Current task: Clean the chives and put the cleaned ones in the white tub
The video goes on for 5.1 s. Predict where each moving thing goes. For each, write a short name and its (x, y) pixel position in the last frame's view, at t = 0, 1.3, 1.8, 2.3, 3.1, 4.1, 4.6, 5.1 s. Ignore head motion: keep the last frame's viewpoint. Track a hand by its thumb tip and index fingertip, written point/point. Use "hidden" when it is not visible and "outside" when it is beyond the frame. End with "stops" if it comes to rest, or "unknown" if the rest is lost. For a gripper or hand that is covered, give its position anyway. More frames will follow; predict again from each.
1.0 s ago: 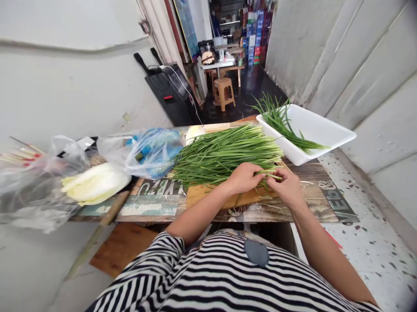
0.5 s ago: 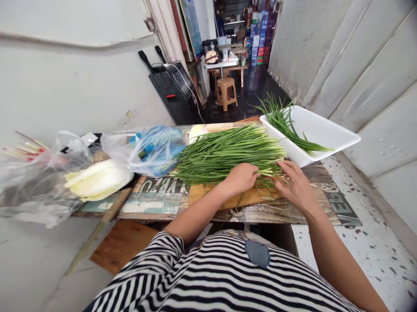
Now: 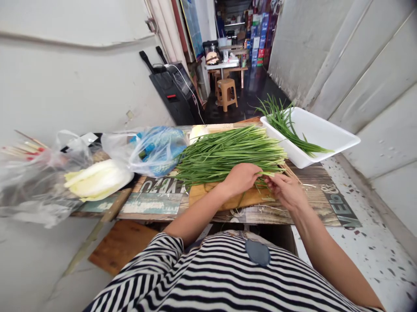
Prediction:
left hand: (260, 175)/(262, 178) (263, 174)/(259, 177) (255, 168)/(255, 165) (256, 168)/(257, 164) (267, 173)/(264, 177) (262, 177)/(262, 176) (263, 171)/(262, 172) (261, 169)/(258, 171)
right hand: (269, 174)/(267, 178) (289, 170)/(288, 179) (282, 158)/(282, 163) unknown

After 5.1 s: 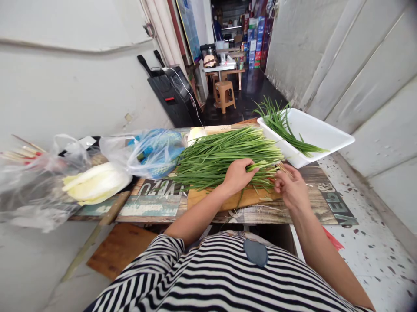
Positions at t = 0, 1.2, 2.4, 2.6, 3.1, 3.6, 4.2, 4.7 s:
small bunch of green chives: (240, 170) (237, 170) (237, 170) (238, 170) (237, 172) (237, 170) (242, 163) outside
left hand: (258, 169)/(255, 171) (256, 170)/(250, 175) (256, 169)/(249, 175) (257, 170)/(251, 176) (256, 175)/(250, 179) (258, 173)/(250, 178) (266, 164)/(259, 170) outside
right hand: (275, 170)/(283, 166) (270, 171)/(270, 170) (271, 174)/(275, 178) (274, 169)/(275, 166) (278, 181)/(279, 183) (289, 156)/(278, 157) (280, 165)/(270, 166) (267, 188)/(261, 183)

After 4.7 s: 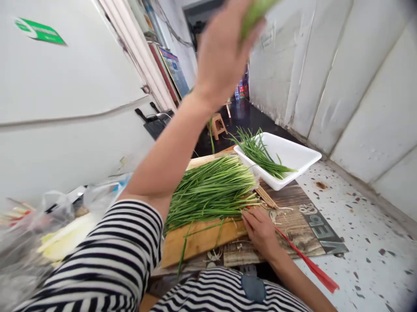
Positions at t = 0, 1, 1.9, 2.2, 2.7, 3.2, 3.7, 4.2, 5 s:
small bunch of green chives: (253, 17) (263, 166) hidden hidden hidden hidden hidden hidden hidden
small bunch of green chives: hidden hidden hidden (214, 213) (215, 208) (212, 210) (210, 210) (202, 205) (219, 206)
left hand: (261, 21)/(258, 27) (270, 173)/(282, 159) (180, 216)/(183, 216) (224, 213)/(230, 204) (227, 204)/(231, 212) (224, 205)/(228, 211) (220, 206)/(225, 211) (213, 202)/(220, 202) (235, 204)/(234, 212)
right hand: (245, 217)/(239, 213) (237, 224)/(232, 222) (249, 205)/(250, 203) (244, 210)/(244, 205) (234, 206)/(238, 207) (238, 206)/(239, 204) (246, 192)/(248, 196) (254, 200)/(252, 198) (238, 208)/(242, 206)

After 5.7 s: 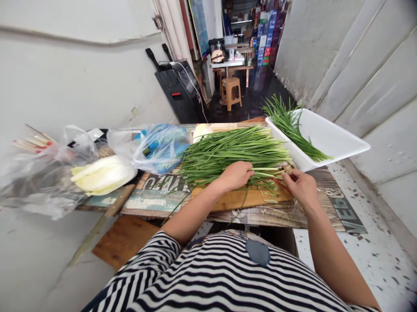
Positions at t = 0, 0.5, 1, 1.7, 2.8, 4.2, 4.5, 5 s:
small bunch of green chives: (238, 172) (237, 172) (238, 166) (246, 175) (240, 172) (237, 171) stops
left hand: (254, 172)/(249, 178) (253, 171)/(250, 177) (256, 165)/(252, 171) (267, 180)/(266, 180) (258, 175)/(254, 179) (256, 172)/(252, 177) (256, 171)/(252, 177) (254, 166)/(253, 173)
right hand: (282, 176)/(281, 177) (276, 169)/(272, 173) (283, 176)/(279, 175) (278, 182)/(274, 180) (271, 173)/(272, 178) (275, 176)/(276, 181) (276, 180)/(271, 179) (281, 173)/(277, 170)

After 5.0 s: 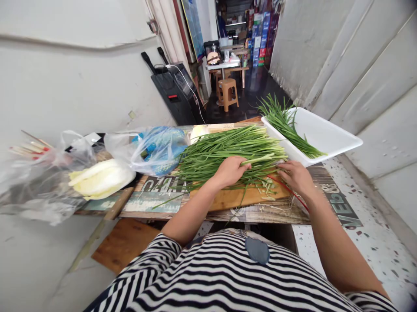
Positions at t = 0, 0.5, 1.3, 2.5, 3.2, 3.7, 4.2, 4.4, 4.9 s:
small bunch of green chives: (233, 166) (241, 168) (245, 173) (239, 167) (238, 165) (241, 170) stops
left hand: (250, 164)/(249, 171) (259, 165)/(258, 171) (264, 176)/(263, 176) (258, 167)/(256, 172) (255, 164)/(253, 167) (258, 170)/(254, 175) (258, 168)/(255, 172) (258, 170)/(255, 173) (258, 171)/(254, 173)
right hand: (277, 170)/(273, 168) (277, 173)/(277, 173) (267, 174)/(266, 174) (279, 166)/(280, 174) (266, 166)/(266, 166) (272, 168)/(273, 170) (261, 175)/(263, 184) (262, 181)/(264, 186) (265, 177)/(265, 178)

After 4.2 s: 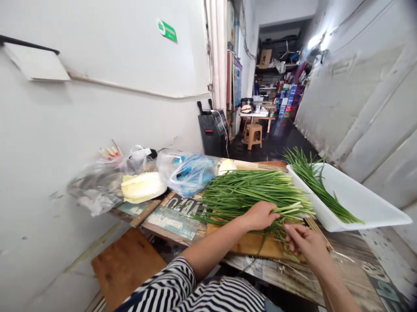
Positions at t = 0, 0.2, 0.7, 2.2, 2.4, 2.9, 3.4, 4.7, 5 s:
small bunch of green chives: (262, 212) (263, 213) (264, 215) (354, 168) (322, 192) (332, 195) hidden hidden hidden
left hand: (281, 217)/(276, 221) (281, 219)/(277, 221) (281, 221)/(276, 222) (376, 174)/(372, 171) (339, 202)/(340, 202) (320, 201)/(324, 203) (254, 233)/(254, 234) (290, 222)/(289, 225) (288, 226)/(288, 227)
right hand: (285, 226)/(286, 237) (285, 233)/(286, 240) (289, 229)/(288, 231) (284, 233)/(278, 231) (282, 236)/(277, 233) (282, 231)/(276, 227) (275, 231)/(276, 223) (299, 233)/(298, 224) (295, 229)/(294, 226)

